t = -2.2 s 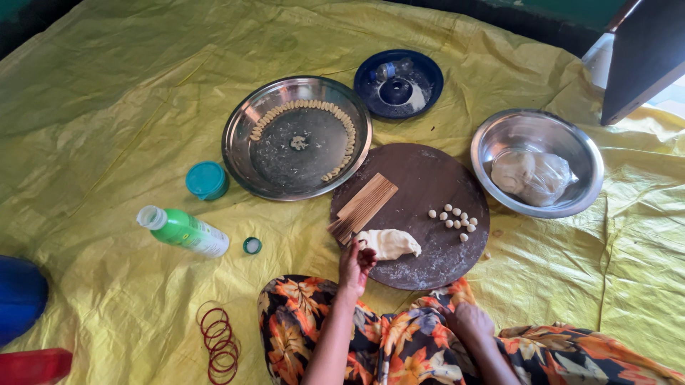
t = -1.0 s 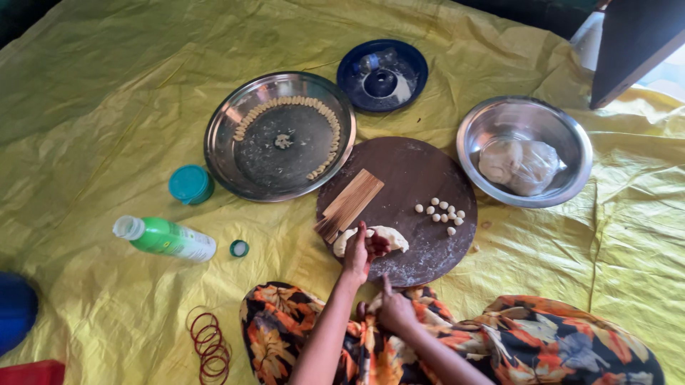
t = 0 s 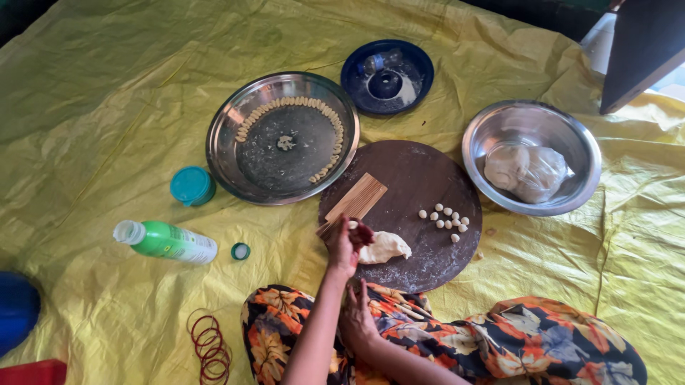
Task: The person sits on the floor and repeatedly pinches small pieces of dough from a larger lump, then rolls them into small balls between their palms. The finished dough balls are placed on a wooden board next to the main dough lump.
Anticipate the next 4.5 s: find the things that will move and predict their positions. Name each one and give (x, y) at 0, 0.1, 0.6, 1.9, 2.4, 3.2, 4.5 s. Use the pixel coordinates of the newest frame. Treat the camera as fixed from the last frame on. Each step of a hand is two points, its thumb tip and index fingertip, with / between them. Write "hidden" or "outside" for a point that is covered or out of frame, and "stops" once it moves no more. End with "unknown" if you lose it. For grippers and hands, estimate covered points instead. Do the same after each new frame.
small dough ball: (352, 225) (370, 230) hidden (425, 245) (425, 245) (424, 244) (456, 250)
left hand: (343, 216)/(360, 226) (362, 219)/(379, 233) (419, 221)/(416, 224) (403, 250)/(398, 236) (400, 259)/(400, 238) (392, 259)/(395, 228) (450, 250)/(454, 246)
right hand: (340, 322)/(340, 304) (336, 321)/(334, 302) (385, 285)/(380, 277) (409, 256)/(416, 257) (436, 258)/(436, 260) (416, 255)/(425, 239) (462, 250)/(458, 249)

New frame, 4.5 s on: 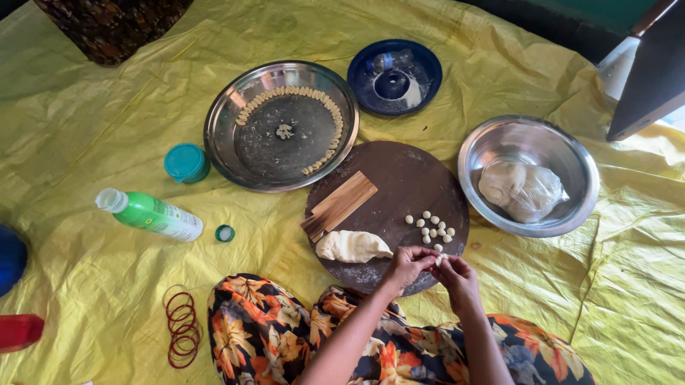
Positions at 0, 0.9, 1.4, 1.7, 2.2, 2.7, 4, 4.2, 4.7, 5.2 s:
small dough ball: (439, 260) (438, 261) (441, 263) (433, 265) (438, 266) (437, 264) (436, 260) (435, 259) (428, 269) (419, 279)
left hand: (432, 259)/(436, 255) (435, 258)/(432, 258) (439, 266)/(432, 258) (429, 257)/(426, 255) (434, 266)/(437, 262) (437, 262)/(433, 261) (423, 258)/(426, 258) (429, 254)/(429, 262) (426, 262)/(420, 264) (414, 273)/(413, 271)
right hand: (445, 261)/(442, 259) (436, 268)/(439, 253) (440, 267)/(438, 260) (432, 273)/(435, 251) (441, 265)/(442, 259) (437, 270)/(438, 256) (442, 261)/(438, 254) (438, 262)/(438, 254) (425, 270)/(425, 262) (423, 274)/(422, 273)

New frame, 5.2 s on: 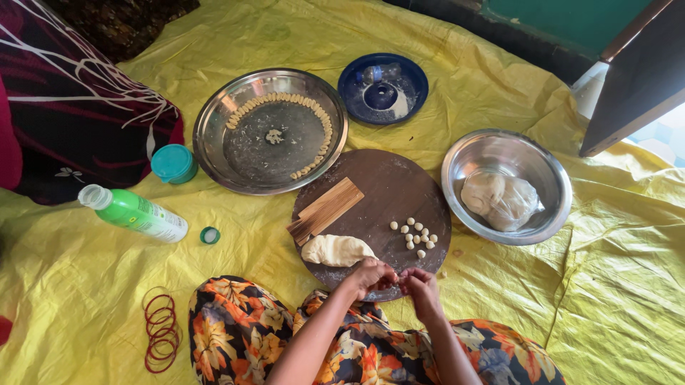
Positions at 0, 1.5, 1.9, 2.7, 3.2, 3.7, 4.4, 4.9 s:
small dough ball: (398, 279) (440, 252) (425, 247) (411, 237) stops
small dough piece: hidden hidden hidden hidden (441, 249) (393, 257) (391, 265) (390, 264)
left hand: (395, 277)/(394, 275) (377, 254)/(377, 245) (362, 254)/(371, 251) (365, 248)/(367, 250) (369, 256)/(372, 250) (388, 262)/(386, 259) (390, 270)/(386, 262) (389, 264)/(383, 263)
right hand: (403, 278)/(403, 276) (439, 259)/(442, 254) (419, 265)/(425, 253) (376, 283)/(380, 290) (444, 255)/(437, 249) (397, 265)/(395, 258) (393, 268)/(392, 264) (392, 269)/(392, 264)

